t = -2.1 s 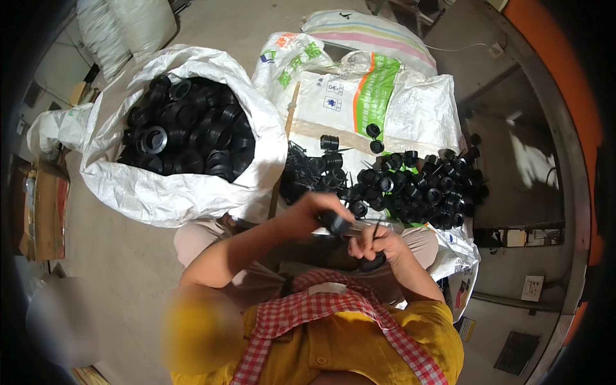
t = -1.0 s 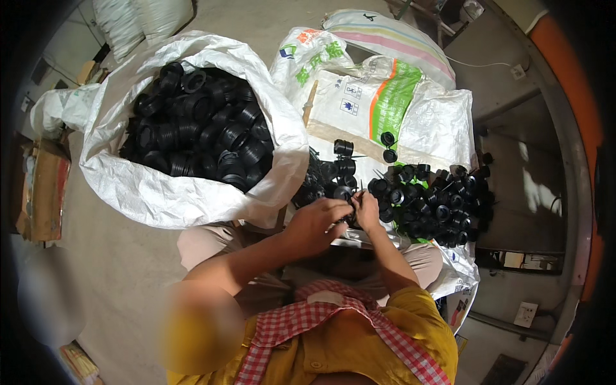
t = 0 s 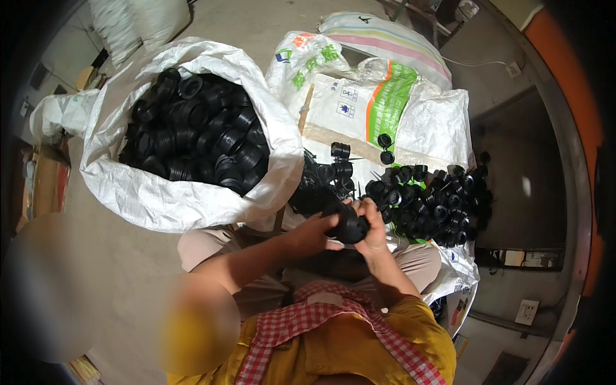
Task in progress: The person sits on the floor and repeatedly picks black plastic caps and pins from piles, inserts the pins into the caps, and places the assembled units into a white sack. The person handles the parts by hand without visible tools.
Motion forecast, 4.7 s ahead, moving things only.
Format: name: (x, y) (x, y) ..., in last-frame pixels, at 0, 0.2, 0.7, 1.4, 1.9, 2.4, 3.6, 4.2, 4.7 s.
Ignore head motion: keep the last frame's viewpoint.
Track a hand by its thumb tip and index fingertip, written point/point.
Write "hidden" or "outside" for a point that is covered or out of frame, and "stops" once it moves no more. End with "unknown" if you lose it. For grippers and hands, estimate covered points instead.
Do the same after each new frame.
black plastic cap pair with pin: (343, 169) (343, 169) (344, 170) (331, 192) (341, 240) (334, 206) hidden hidden hidden
black plastic cap pair with pin: hidden hidden hidden (342, 169) (342, 169) (342, 169) (332, 172) (339, 180) (337, 231)
left hand: (339, 221)/(347, 202) (339, 229)/(348, 208) (237, 148)/(219, 102) (337, 204)/(330, 183) (334, 233)/(345, 227) (335, 222)/(349, 207) (332, 236)/(338, 227) (345, 202)/(329, 175) (335, 235)/(339, 225)
right hand: (369, 208)/(361, 219) (356, 193)/(355, 191) (333, 186)/(349, 173) (346, 204)/(347, 200) (357, 261)/(357, 261) (348, 184)/(348, 181) (339, 180)/(344, 178) (333, 211)/(337, 203) (348, 235)/(346, 226)

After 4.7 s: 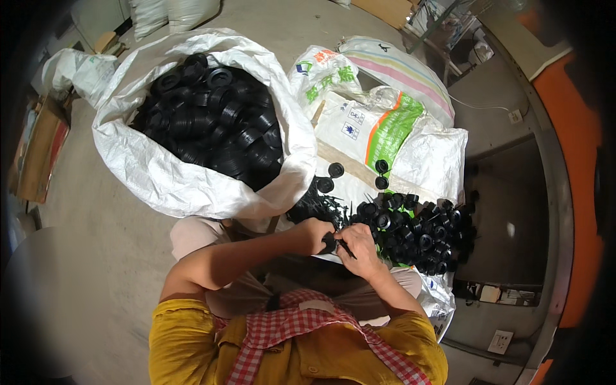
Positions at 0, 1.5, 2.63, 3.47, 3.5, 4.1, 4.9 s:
black plastic cap pair with pin: (331, 177) (330, 180) (330, 241) (346, 237) (344, 234) hidden hidden
black plastic cap pair with pin: hidden hidden hidden hidden hidden (351, 231) (336, 206)
left hand: (327, 246)/(332, 237) (337, 251)/(345, 244) (325, 242)/(338, 234) (343, 229)/(354, 211) (342, 228)/(352, 208) (260, 142)/(259, 103) (332, 215)/(331, 212)
right hand: (340, 247)/(339, 238) (331, 201)/(331, 196) (346, 248)/(352, 236) (382, 220)/(369, 227) (374, 216)/(363, 220) (345, 237)/(358, 223) (341, 237)/(353, 224)

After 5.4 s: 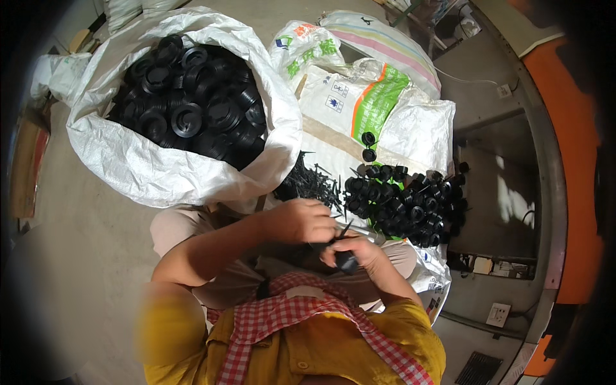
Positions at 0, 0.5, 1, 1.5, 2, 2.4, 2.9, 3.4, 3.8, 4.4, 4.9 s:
black plastic cap pair with pin: (339, 257) (323, 203) (230, 108) hidden hidden hidden hidden hidden hidden hidden hidden
black plastic cap pair with pin: hidden hidden hidden (345, 184) (319, 214) (320, 235) (327, 217) (236, 106) hidden hidden hidden
black plastic cap pair with pin: hidden hidden hidden hidden (345, 180) (345, 180) (345, 180) (345, 180) (338, 180) (341, 199) (344, 208)
left hand: (319, 233)/(323, 229) (323, 206)/(335, 186) (253, 133)/(252, 86) (332, 216)/(337, 188) (311, 212)/(321, 206) (314, 233)/(318, 227) (332, 212)/(339, 198) (267, 121)/(258, 88) (322, 220)/(336, 201) (320, 212)/(324, 200) (319, 203)/(331, 186)
right hand: (332, 246)/(333, 256) (344, 203)/(336, 202) (331, 188)/(347, 171) (342, 191)/(353, 185) (327, 218)/(340, 205) (322, 244)/(322, 244) (348, 198)/(340, 203) (329, 196)/(348, 182) (339, 187)/(342, 188) (322, 222)/(328, 214) (353, 198)/(337, 211)

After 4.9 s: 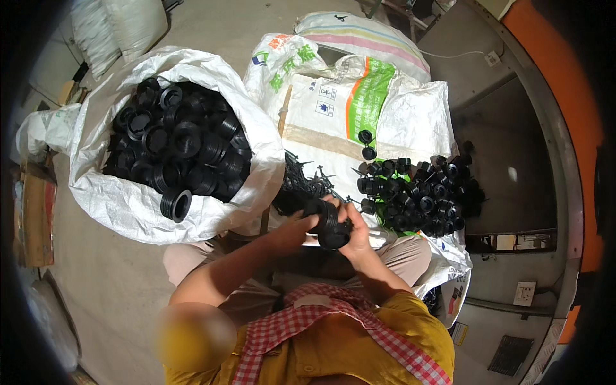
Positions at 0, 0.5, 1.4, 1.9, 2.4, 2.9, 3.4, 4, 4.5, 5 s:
black plastic cap pair with pin: (327, 224) (313, 168) hidden hidden hidden hidden hidden hidden hidden hidden
black plastic cap pair with pin: hidden (332, 202) (316, 195) (317, 237) (363, 288) (315, 223) hidden hidden hidden hidden
black plastic cap pair with pin: (369, 206) (369, 206) (369, 206) (369, 206) (369, 206) (369, 206) (363, 182) (336, 190) (310, 237) (332, 229)
left hand: (316, 216)/(327, 196) (295, 217)/(307, 193) (318, 206)/(315, 195) (315, 243)/(326, 211) (308, 225)/(314, 207) (318, 225)/(326, 212) (244, 165)/(223, 130) (324, 222)/(320, 195) (310, 241)/(313, 225) (305, 216)/(315, 200)
right hand: (351, 204)/(338, 220) (331, 201)/(348, 186) (315, 226)/(323, 210) (328, 242)/(329, 212) (354, 264)/(348, 269) (328, 199)/(326, 193) (349, 194)/(357, 177) (346, 195)/(353, 194) (324, 234)/(322, 227) (359, 224)/(352, 229)

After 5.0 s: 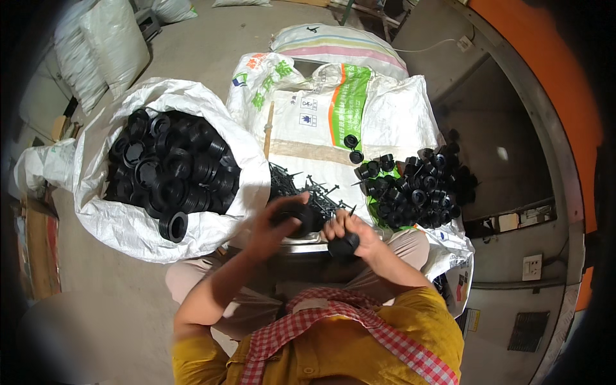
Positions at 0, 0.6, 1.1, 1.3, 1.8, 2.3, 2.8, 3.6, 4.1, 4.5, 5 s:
black plastic cap pair with pin: (322, 231) (230, 164) hidden hidden hidden hidden hidden hidden hidden hidden hidden
black plastic cap pair with pin: hidden hidden (351, 199) (322, 197) (309, 242) (353, 264) (310, 225) hidden hidden hidden hidden
black plastic cap pair with pin: hidden hidden hidden (352, 182) (352, 182) (352, 182) (352, 182) (342, 196) (307, 228) (360, 269) (309, 221)
left hand: (295, 222)/(303, 206) (231, 193)/(217, 161) (291, 215)/(297, 193) (312, 225)/(308, 199) (309, 248)/(313, 227) (292, 236)/(299, 219) (314, 235)/(313, 210) (314, 235)/(321, 221) (315, 232)/(311, 218) (292, 227)/(300, 216) (308, 229)/(315, 205)
right hand: (347, 223)/(342, 230) (330, 207)/(339, 190) (350, 201)/(354, 200) (327, 205)/(328, 204) (320, 244)/(319, 232) (349, 238)/(349, 257) (318, 205)/(313, 191) (340, 199)/(344, 197) (324, 234)/(325, 228) (353, 255)/(350, 264) (310, 200)/(308, 196)

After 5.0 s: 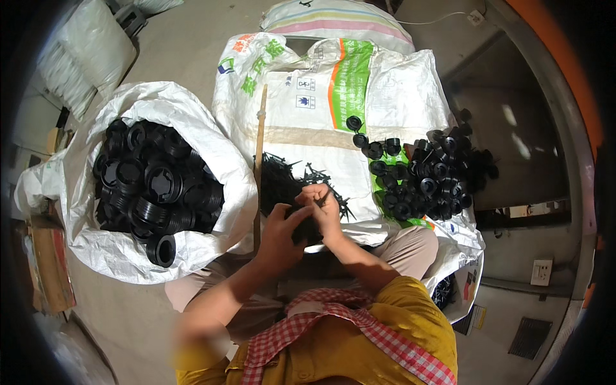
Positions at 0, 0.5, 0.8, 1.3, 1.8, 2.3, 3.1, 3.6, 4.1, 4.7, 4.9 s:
black plastic cap pair with pin: hidden hidden hidden (356, 202) (308, 217) (359, 276) (220, 219) hidden hidden hidden hidden
black plastic cap pair with pin: (378, 171) (381, 171) (359, 169) (342, 172) (342, 172) (342, 172) (342, 172) (331, 175) (306, 227) (296, 241) (305, 228)
left hand: (303, 238)/(310, 212) (177, 186)/(133, 161) (261, 225)/(265, 218) (294, 231)/(304, 221) (305, 217)/(296, 205) (294, 248)/(303, 236) (241, 218)/(227, 194) (288, 229)/(295, 214) (305, 228)/(299, 205) (292, 229)/(291, 202) (310, 245)/(309, 215)
right hand: (308, 198)/(305, 195) (378, 185)/(392, 167) (360, 181)/(360, 181) (354, 210)/(364, 189) (327, 223)/(326, 183) (340, 273)/(342, 277) (318, 206)/(332, 189) (330, 181)/(336, 181) (320, 224)/(322, 223) (330, 219)/(322, 226) (321, 201)/(309, 207)

